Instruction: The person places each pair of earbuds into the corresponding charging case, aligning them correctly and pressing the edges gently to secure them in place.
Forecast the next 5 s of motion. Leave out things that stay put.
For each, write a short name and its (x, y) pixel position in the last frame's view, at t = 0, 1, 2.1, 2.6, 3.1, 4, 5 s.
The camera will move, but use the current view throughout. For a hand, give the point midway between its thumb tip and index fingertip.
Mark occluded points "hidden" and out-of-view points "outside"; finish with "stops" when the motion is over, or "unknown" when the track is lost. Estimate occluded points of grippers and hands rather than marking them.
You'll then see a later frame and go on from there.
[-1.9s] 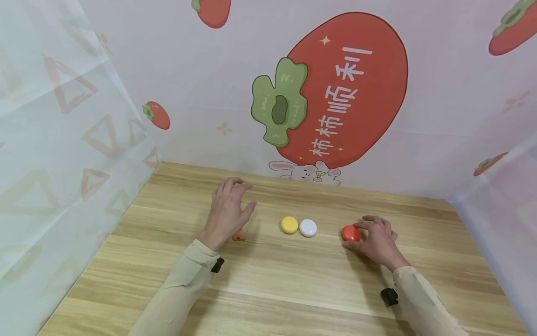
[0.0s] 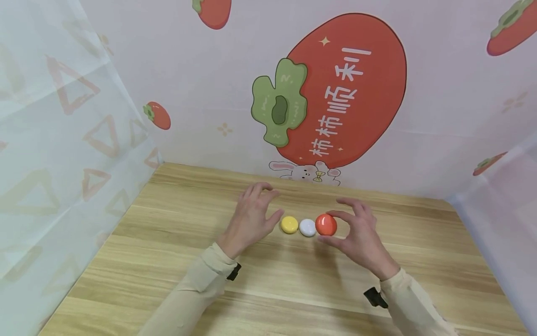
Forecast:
red round charging case: (326, 225) (311, 225) (307, 213) (308, 204) (310, 204) stops
left hand: (281, 204) (302, 221) (302, 213) (304, 206) (305, 205) (306, 204) (311, 197)
right hand: (324, 229) (309, 230) (312, 222) (314, 212) (313, 210) stops

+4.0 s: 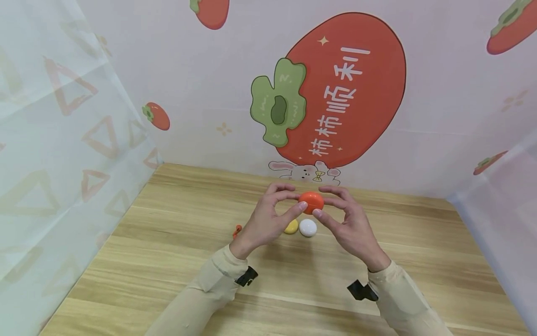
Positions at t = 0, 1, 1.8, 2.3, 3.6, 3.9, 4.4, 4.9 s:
left hand: (305, 204) (310, 198) (309, 199) (307, 199) (304, 200) (303, 201) (306, 201) (287, 197)

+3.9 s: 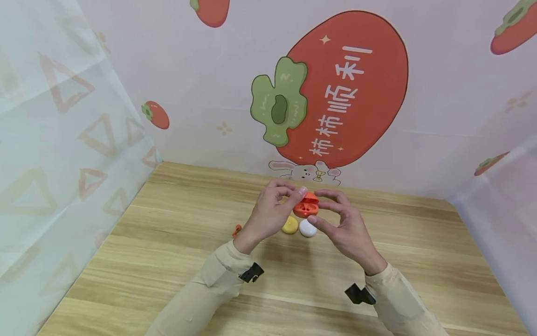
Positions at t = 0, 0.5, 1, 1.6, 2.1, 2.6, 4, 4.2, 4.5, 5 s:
red round charging case: (306, 205) (308, 206) (311, 206) (315, 209) stops
red earbud: (237, 228) (237, 228) (237, 228) (237, 228) (238, 226) (239, 225) (237, 223) (241, 220) (248, 219) (263, 211)
left hand: (304, 201) (306, 201) (287, 197) (258, 216) (242, 223) (240, 229) (234, 225) (241, 219) (251, 217) (263, 210)
right hand: (309, 214) (310, 216) (315, 216) (319, 218) stops

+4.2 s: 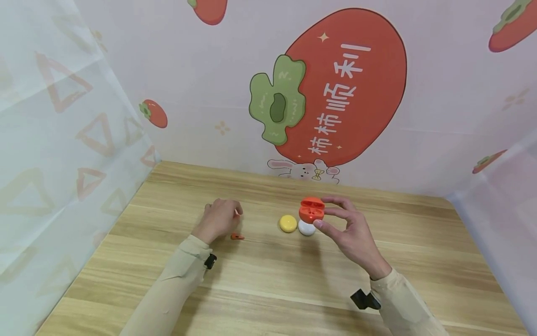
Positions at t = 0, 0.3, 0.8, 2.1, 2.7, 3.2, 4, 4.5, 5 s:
red earbud: (240, 218) (247, 217) (262, 209) (285, 199) (295, 197) (301, 201) (301, 204) stops
left hand: (240, 218) (250, 216) (262, 209) (285, 201) (295, 200) (301, 201) (304, 207) (302, 209) (298, 210)

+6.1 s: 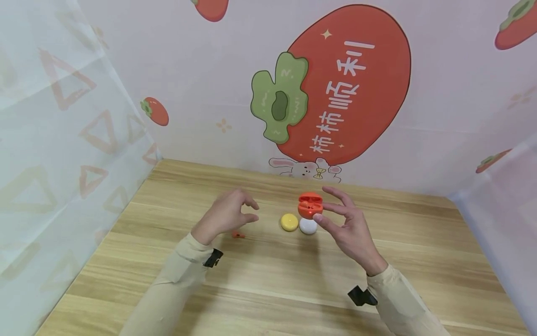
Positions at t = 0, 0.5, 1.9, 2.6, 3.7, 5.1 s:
red earbud: (238, 235) (238, 235) (258, 219) (263, 213) (278, 198) (309, 202)
left hand: (257, 217) (240, 232) (259, 224) (266, 217) (282, 202) (313, 204)

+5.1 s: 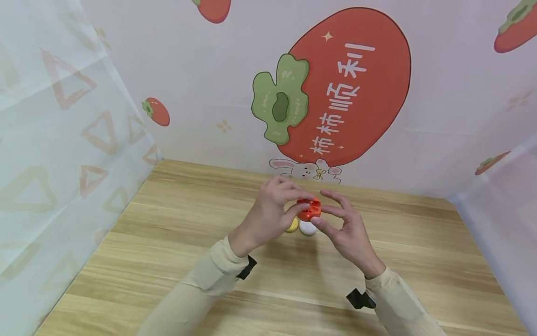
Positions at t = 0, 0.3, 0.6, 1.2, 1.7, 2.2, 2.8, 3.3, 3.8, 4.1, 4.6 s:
left hand: (313, 205) (316, 207) (315, 209) (315, 210) (312, 204) (298, 189) (301, 194) (303, 198) (305, 201) stops

